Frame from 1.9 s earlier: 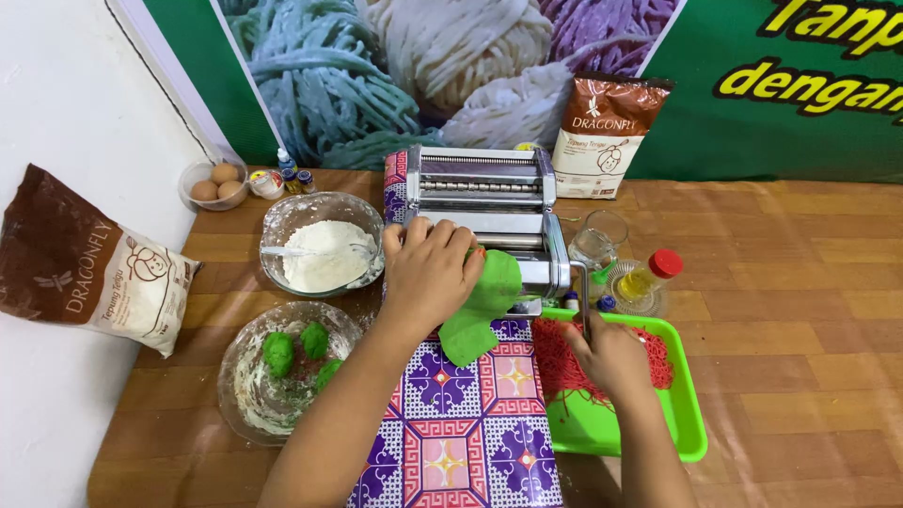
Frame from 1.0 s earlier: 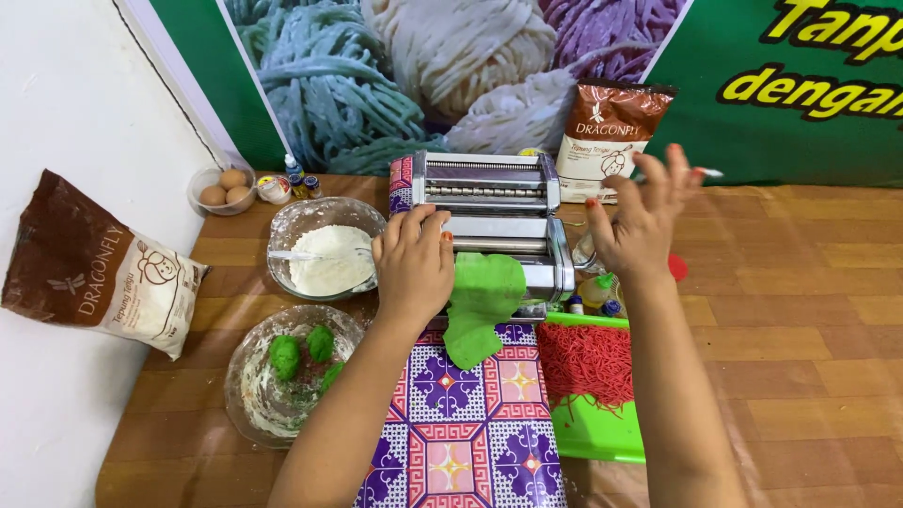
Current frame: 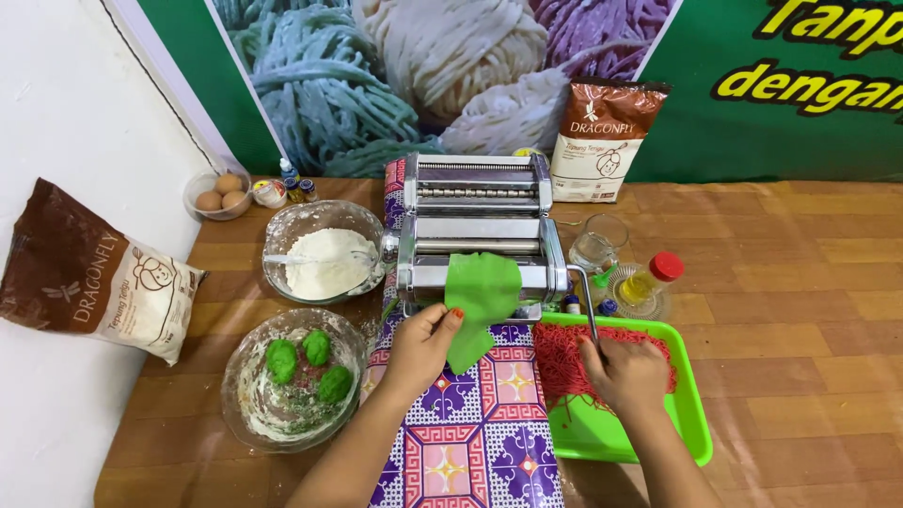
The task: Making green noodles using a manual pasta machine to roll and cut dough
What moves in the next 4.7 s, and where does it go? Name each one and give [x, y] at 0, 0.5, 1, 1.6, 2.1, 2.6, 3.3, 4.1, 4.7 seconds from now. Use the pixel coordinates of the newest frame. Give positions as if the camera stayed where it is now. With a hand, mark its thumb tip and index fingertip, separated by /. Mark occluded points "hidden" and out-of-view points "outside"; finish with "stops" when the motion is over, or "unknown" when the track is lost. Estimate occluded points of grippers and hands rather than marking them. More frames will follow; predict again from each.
green dough sheet: [478, 305] [480, 302] [459, 279] stops
pasta machine's metal crank handle: [587, 303] [605, 264] [578, 281] [591, 255] [589, 303] [590, 243] [609, 267] [606, 271] [581, 272]
left hand: [458, 315]/[455, 339] [457, 292]/[455, 317] [423, 244]/[405, 199] [428, 250]/[401, 206] [423, 235]/[398, 201] [413, 234]/[399, 203] [410, 233]/[398, 204] [415, 236]/[399, 208] [408, 225]/[396, 202]
right hand: [585, 342]/[604, 362] [624, 238]/[668, 217] [579, 292]/[581, 306] [594, 183]/[633, 154] [581, 359]/[621, 386] [593, 177]/[601, 158] [646, 237]/[677, 291] [631, 257]/[672, 291] [586, 267]/[575, 304]

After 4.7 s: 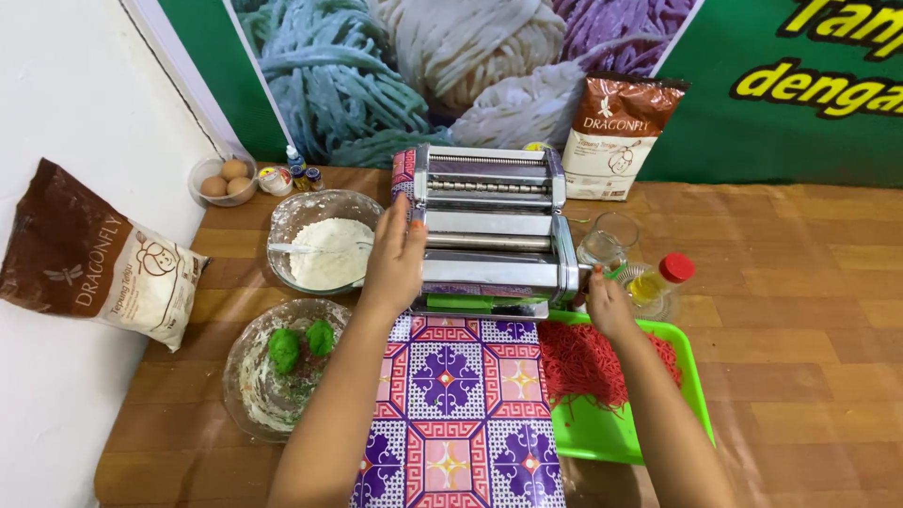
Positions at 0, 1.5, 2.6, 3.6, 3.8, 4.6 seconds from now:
green dough sheet: [460, 302] [460, 302] [460, 302] [462, 314] [477, 333] [446, 355]
pasta machine's metal crank handle: [590, 274] [590, 277] [590, 278] [599, 294] stops
left hand: [418, 223]/[405, 198] [396, 235]/[405, 226] [367, 233]/[399, 225] [458, 341]/[452, 332] [478, 393]/[470, 388] [415, 344]/[399, 347]
right hand: [595, 269]/[582, 306] [594, 281]/[578, 302] [595, 284]/[572, 298] [509, 329]/[468, 326] [493, 345]/[480, 332] [483, 404]/[488, 343]

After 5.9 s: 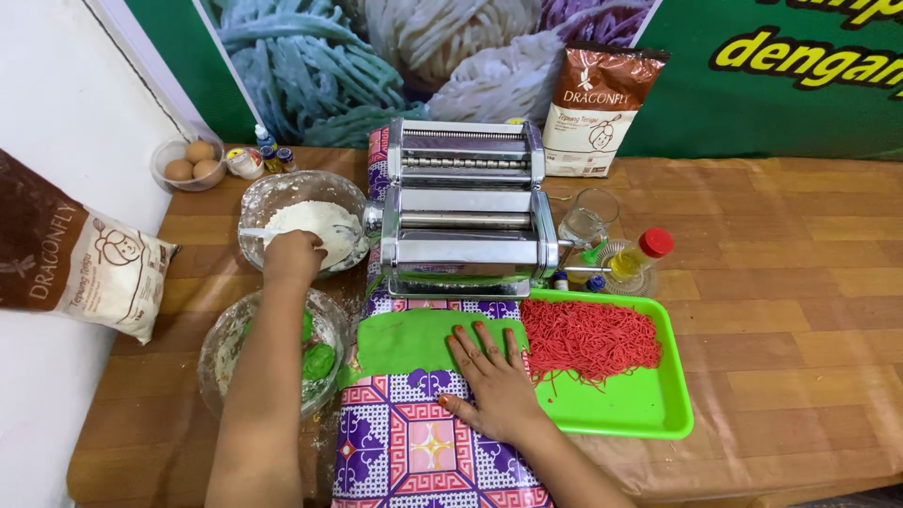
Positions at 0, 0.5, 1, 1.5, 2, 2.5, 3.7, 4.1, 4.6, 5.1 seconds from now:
left hand: [322, 254]/[320, 245] [317, 254]/[318, 250] [397, 333]/[405, 322] [409, 329]/[415, 302] [448, 356]/[429, 321] [462, 361]/[434, 304] [478, 385]/[427, 320] [459, 364]/[415, 309] [379, 343]/[363, 319] [347, 352]/[363, 347]
right hand: [440, 397]/[449, 338] [442, 396]/[451, 337] [445, 388]/[463, 327] [435, 397]/[449, 331] [446, 391]/[470, 326] [445, 390]/[473, 326] [467, 341]/[481, 304] [437, 383]/[439, 330] [507, 335]/[520, 319] [532, 347]/[526, 343]

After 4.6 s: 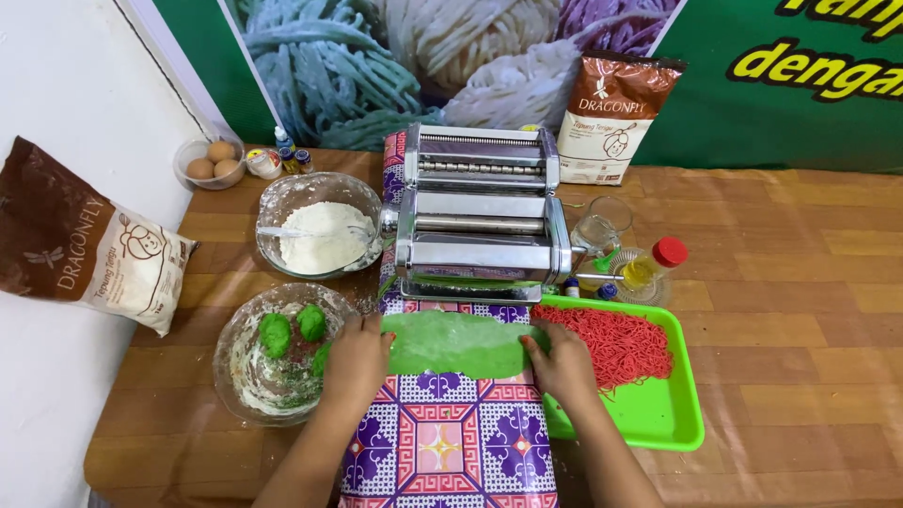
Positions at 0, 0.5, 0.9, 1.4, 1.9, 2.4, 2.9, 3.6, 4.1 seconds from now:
left hand: [390, 342]/[375, 317] [360, 349]/[376, 344] [477, 391]/[466, 336] [364, 288]/[372, 291] [309, 256]/[314, 256] [353, 271]/[360, 266] [422, 343]/[436, 312] [499, 398]/[485, 339] [499, 410]/[476, 344]
right hand: [517, 338]/[530, 323] [542, 351]/[537, 346] [457, 392]/[461, 338] [467, 372]/[486, 321] [467, 373]/[486, 320] [467, 373]/[486, 320] [456, 378]/[474, 323] [484, 357]/[497, 318] [482, 357]/[496, 317]

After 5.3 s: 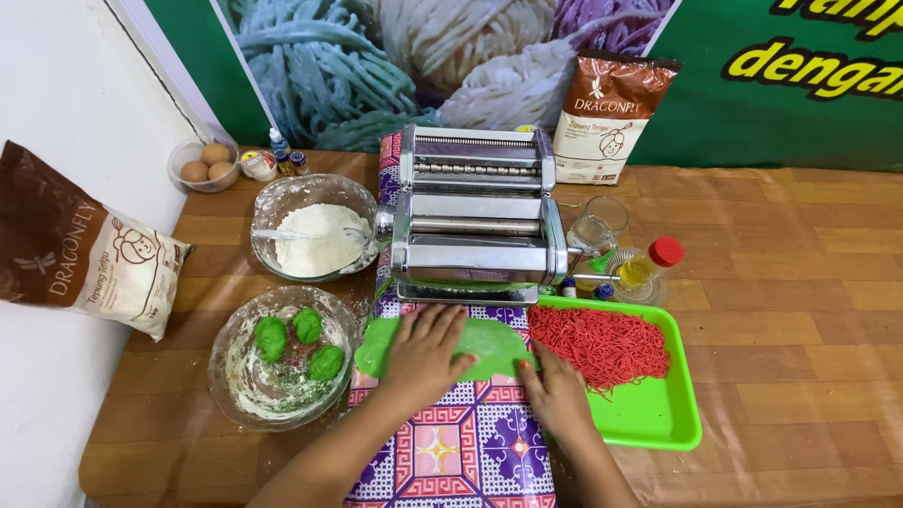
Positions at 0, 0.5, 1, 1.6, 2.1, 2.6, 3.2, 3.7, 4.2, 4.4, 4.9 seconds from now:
green dough sheet: [451, 347] [463, 365] [467, 287] [481, 291] [470, 286] [474, 281] [474, 281] [474, 281] [474, 281] [474, 281] [476, 273]
pasta machine's metal crank handle: [588, 274] [588, 274] [588, 274] [590, 277] [596, 282] [600, 241] [578, 274] [599, 280] [599, 236] [589, 230] [578, 249]
left hand: [478, 353]/[464, 309] [469, 358]/[471, 337] [468, 300]/[473, 287] [478, 292]/[479, 271] [480, 299]/[475, 283] [427, 208]/[417, 185] [418, 211]/[407, 155] [416, 211]/[407, 158] [413, 209]/[403, 157] [415, 211]/[402, 157] [435, 312]/[414, 333]
right hand: [522, 364]/[533, 339] [525, 348]/[537, 320] [511, 233]/[530, 195] [565, 277]/[566, 257] [608, 318]/[627, 319] [653, 179]/[668, 173] [569, 296]/[577, 305] [626, 307]/[646, 361] [631, 187]/[647, 179] [588, 161]/[611, 146] [573, 225]/[569, 206]

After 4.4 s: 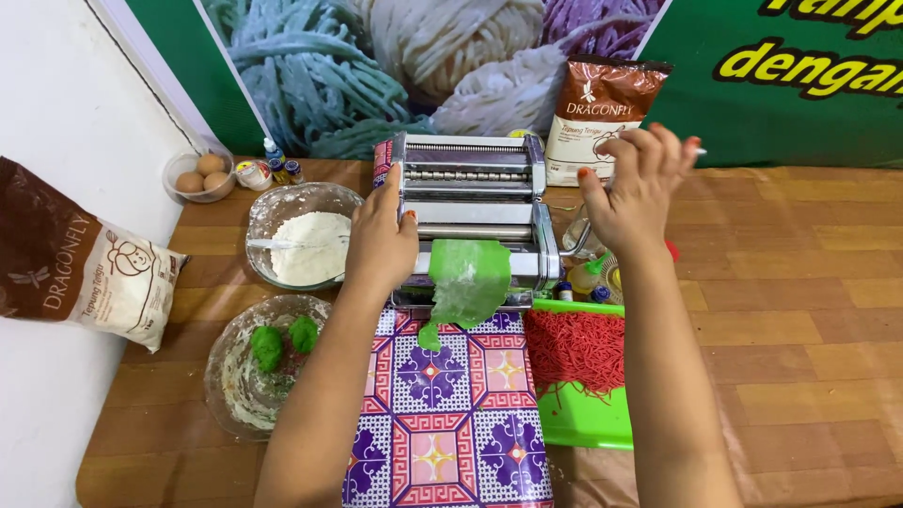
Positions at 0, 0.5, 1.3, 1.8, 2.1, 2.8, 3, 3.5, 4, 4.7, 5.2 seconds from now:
green dough sheet: [467, 284] [470, 282] [470, 286] [471, 295] [471, 298] [471, 306] [471, 299] [490, 268] [493, 248] [479, 255] [474, 244]
pasta machine's metal crank handle: [584, 237] [574, 254] [576, 260] [578, 262] [578, 264] [593, 289] [605, 280] [592, 230] [574, 252] [594, 292] [606, 249]
left hand: [409, 219]/[395, 166] [430, 321]/[410, 343] [443, 340]/[438, 333] [452, 345]/[454, 340] [458, 344]/[462, 343] [468, 363]/[470, 330] [466, 350]/[447, 320] [479, 284]/[485, 273] [480, 255]/[483, 241] [469, 275]/[475, 267] [467, 260]/[476, 248]
right hand: [581, 167]/[604, 153] [569, 230]/[565, 211] [576, 265]/[562, 266] [564, 275]/[562, 280] [559, 278]/[565, 287] [622, 321]/[638, 324] [646, 279]/[662, 308] [614, 130]/[630, 151] [579, 229]/[568, 245] [598, 327]/[624, 317] [666, 176]/[671, 213]

